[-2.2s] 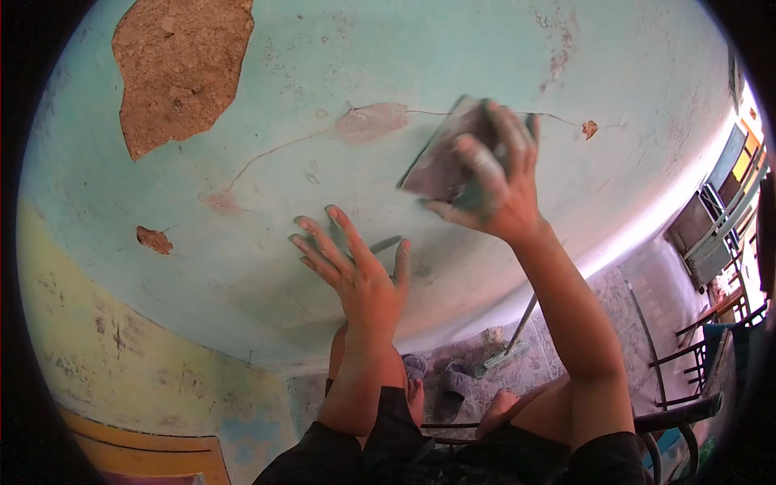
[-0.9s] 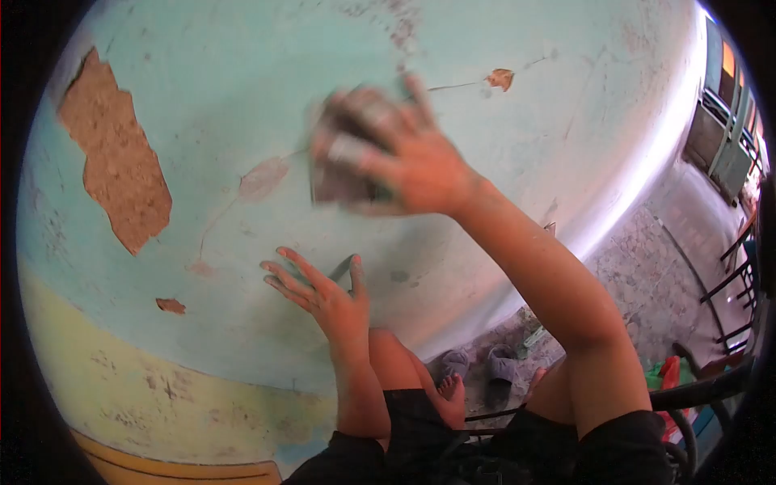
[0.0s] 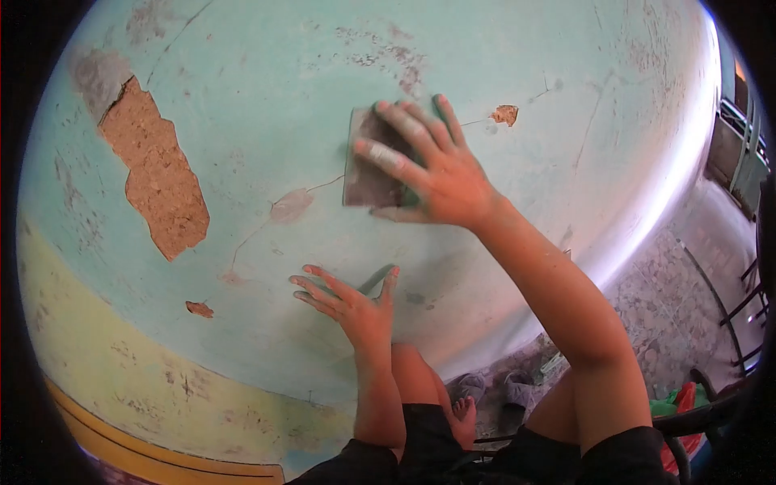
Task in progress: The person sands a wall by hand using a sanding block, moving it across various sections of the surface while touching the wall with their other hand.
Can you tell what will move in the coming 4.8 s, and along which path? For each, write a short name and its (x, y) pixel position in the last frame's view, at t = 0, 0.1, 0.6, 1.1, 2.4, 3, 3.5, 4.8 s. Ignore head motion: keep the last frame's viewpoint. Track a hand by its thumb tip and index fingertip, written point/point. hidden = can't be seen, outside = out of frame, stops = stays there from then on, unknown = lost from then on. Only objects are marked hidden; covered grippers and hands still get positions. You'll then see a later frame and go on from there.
folded sandpaper: (380, 158) (370, 183) (369, 155) (362, 171) (347, 187) (358, 182) (363, 177) (366, 177)
left hand: (395, 272)/(308, 270) (391, 271)/(308, 269) (381, 271)/(308, 267) (381, 272)/(309, 267) (384, 275)/(313, 267) (383, 276)/(316, 265) (387, 286)/(328, 260) (371, 256)/(305, 234)
right hand: (385, 213)/(356, 150) (384, 223)/(351, 167) (369, 208)/(354, 145) (371, 216)/(346, 160) (359, 230)/(329, 176) (360, 228)/(336, 167) (361, 222)/(351, 160) (364, 221)/(355, 159)

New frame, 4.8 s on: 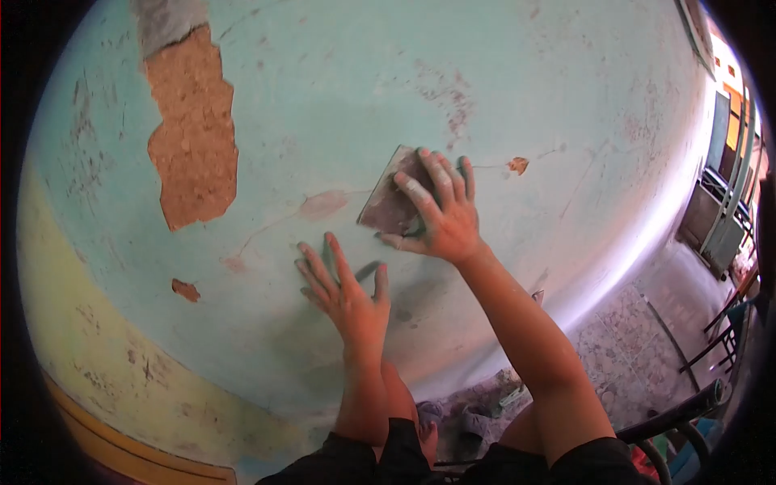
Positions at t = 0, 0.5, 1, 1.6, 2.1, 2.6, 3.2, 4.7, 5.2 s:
folded sandpaper: (400, 194) (397, 195) (396, 196) (396, 197) (398, 197) (397, 196) (408, 193) (419, 185) (416, 188)
left hand: (384, 267)/(329, 234) (378, 280)/(336, 243) (395, 281)/(342, 242) unknown
right hand: (386, 233)/(399, 176) (381, 232)/(395, 175) (380, 234)/(395, 177) (380, 235)/(396, 176) (381, 235)/(396, 177) (380, 236)/(391, 179) (403, 229)/(407, 171) (403, 222)/(420, 161) (400, 222)/(418, 161)

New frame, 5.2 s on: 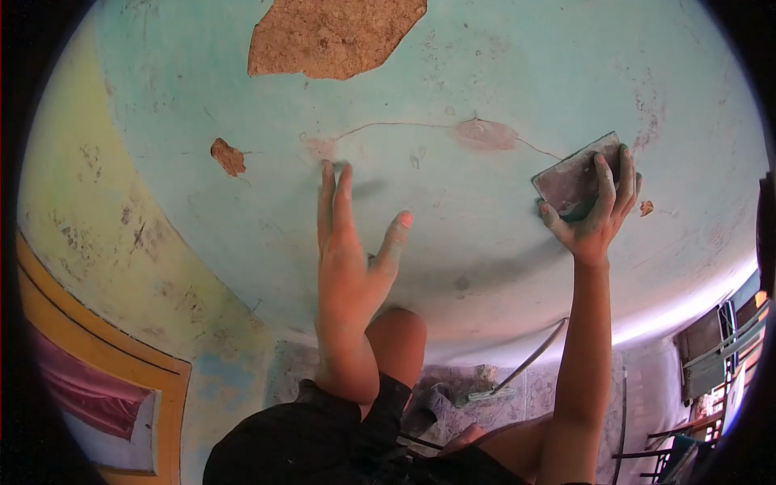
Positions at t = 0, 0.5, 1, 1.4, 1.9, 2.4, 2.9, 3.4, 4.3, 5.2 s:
folded sandpaper: (580, 178) (580, 176) (580, 175) (578, 176) (578, 175) (580, 177) (583, 176) (580, 176) (580, 175) (528, 198)
left hand: (409, 220)/(345, 165) (401, 196)/(347, 151) (516, 234)/(496, 167) (517, 231)/(503, 162) (520, 220)/(506, 154) (472, 218)/(469, 165) (489, 246)/(481, 183) (492, 248)/(484, 189) (509, 294)/(502, 208) (494, 250)/(441, 176)
right hand: (539, 198)/(599, 155) (540, 200)/(597, 156) (539, 199)/(597, 155) (539, 200)/(594, 155) (538, 201)/(594, 155) (537, 200)/(596, 155) (537, 202)/(601, 158) (539, 200)/(599, 156) (540, 199)/(598, 157) (517, 221)/(544, 178)

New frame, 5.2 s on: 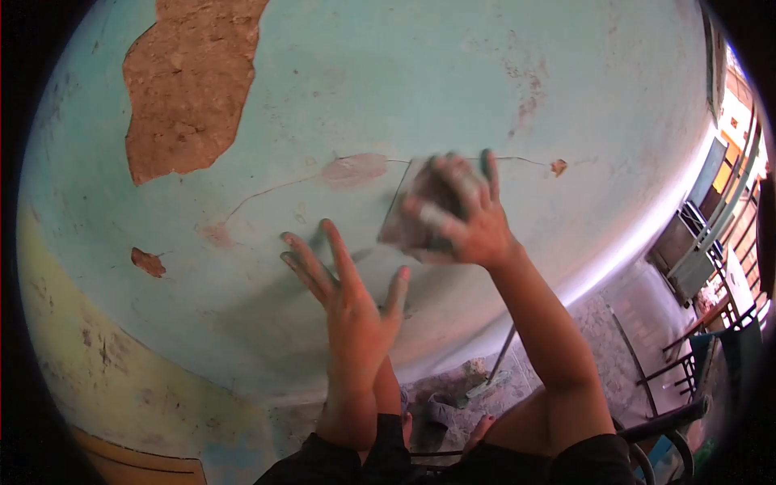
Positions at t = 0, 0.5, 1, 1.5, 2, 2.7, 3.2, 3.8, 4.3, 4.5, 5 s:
folded sandpaper: (424, 209) (489, 166) (439, 220) (437, 156) (346, 191) (399, 171) (412, 218) (422, 203) (516, 129) (561, 124) (676, 133)
left hand: (405, 273)/(325, 224) (408, 272)/(327, 225) (417, 275)/(337, 224) (372, 281)/(269, 238) (363, 281)/(263, 239) (371, 280)/(283, 233) (391, 278)/(305, 226) (394, 279)/(316, 225) unknown
right hand: (424, 233)/(431, 185) (447, 208)/(486, 152) (434, 240)/(445, 194) (388, 212)/(425, 142) (348, 228)/(351, 160) (385, 221)/(400, 156) (413, 238)/(426, 181) (414, 238)/(430, 178) (470, 171)/(546, 109) (513, 171)/(608, 104) (722, 198)/(647, 97)

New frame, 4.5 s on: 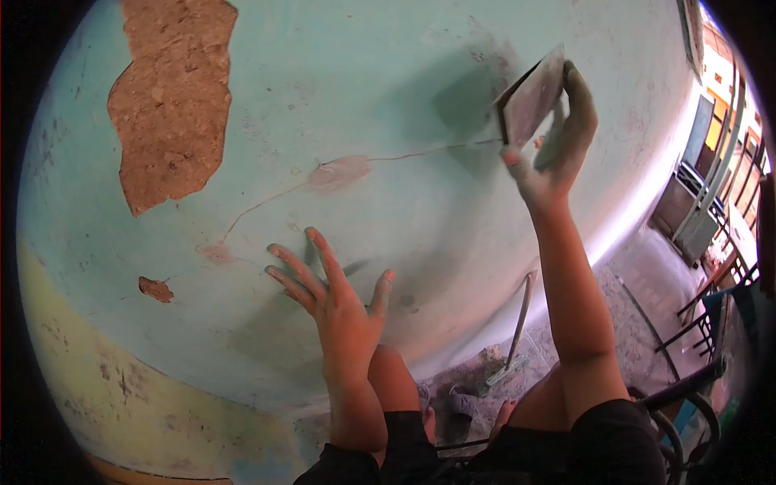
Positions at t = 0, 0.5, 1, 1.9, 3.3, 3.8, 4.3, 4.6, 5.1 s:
folded sandpaper: (532, 99) (652, 91) (657, 95) (639, 81) (631, 84) (662, 86) (605, 72) (598, 76) (627, 79)
left hand: (392, 274)/(313, 232) (387, 276)/(315, 232) (407, 267)/(327, 236) (303, 301)/(366, 227) (393, 290)/(406, 229) (434, 291)/(408, 237) (406, 269)/(409, 233) (404, 268)/(420, 245) (390, 268)/(410, 259)
right hand: (491, 153)/(577, 72) (709, 149)/(618, 60) (712, 151)/(628, 69) (701, 120)/(618, 63) (694, 119)/(605, 74) (730, 161)/(631, 55) (677, 121)/(584, 51) (675, 114)/(585, 50) (670, 111)/(622, 53)

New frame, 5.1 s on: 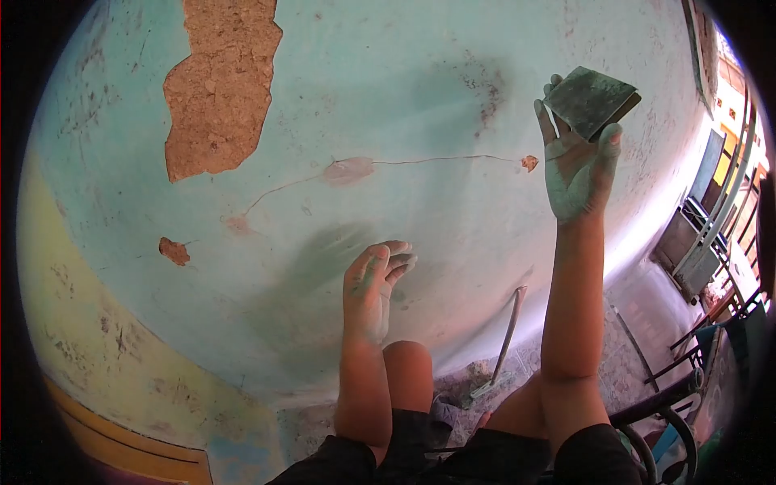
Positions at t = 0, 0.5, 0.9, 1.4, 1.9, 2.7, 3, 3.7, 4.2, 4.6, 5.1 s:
folded sandpaper: (590, 102) (606, 104) (579, 105) (551, 112) (536, 113) (536, 110) (541, 116) (544, 110) (531, 111) (464, 121) (458, 121)
right hand: (621, 126)/(595, 80) (641, 121)/(607, 87) (623, 108)/(583, 94) (603, 112)/(557, 88) (619, 119)/(528, 68) (608, 126)/(521, 66) (617, 134)/(533, 70) (625, 140)/(539, 67) (607, 132)/(527, 63) (419, 201)/(506, 61) (423, 202)/(503, 63)

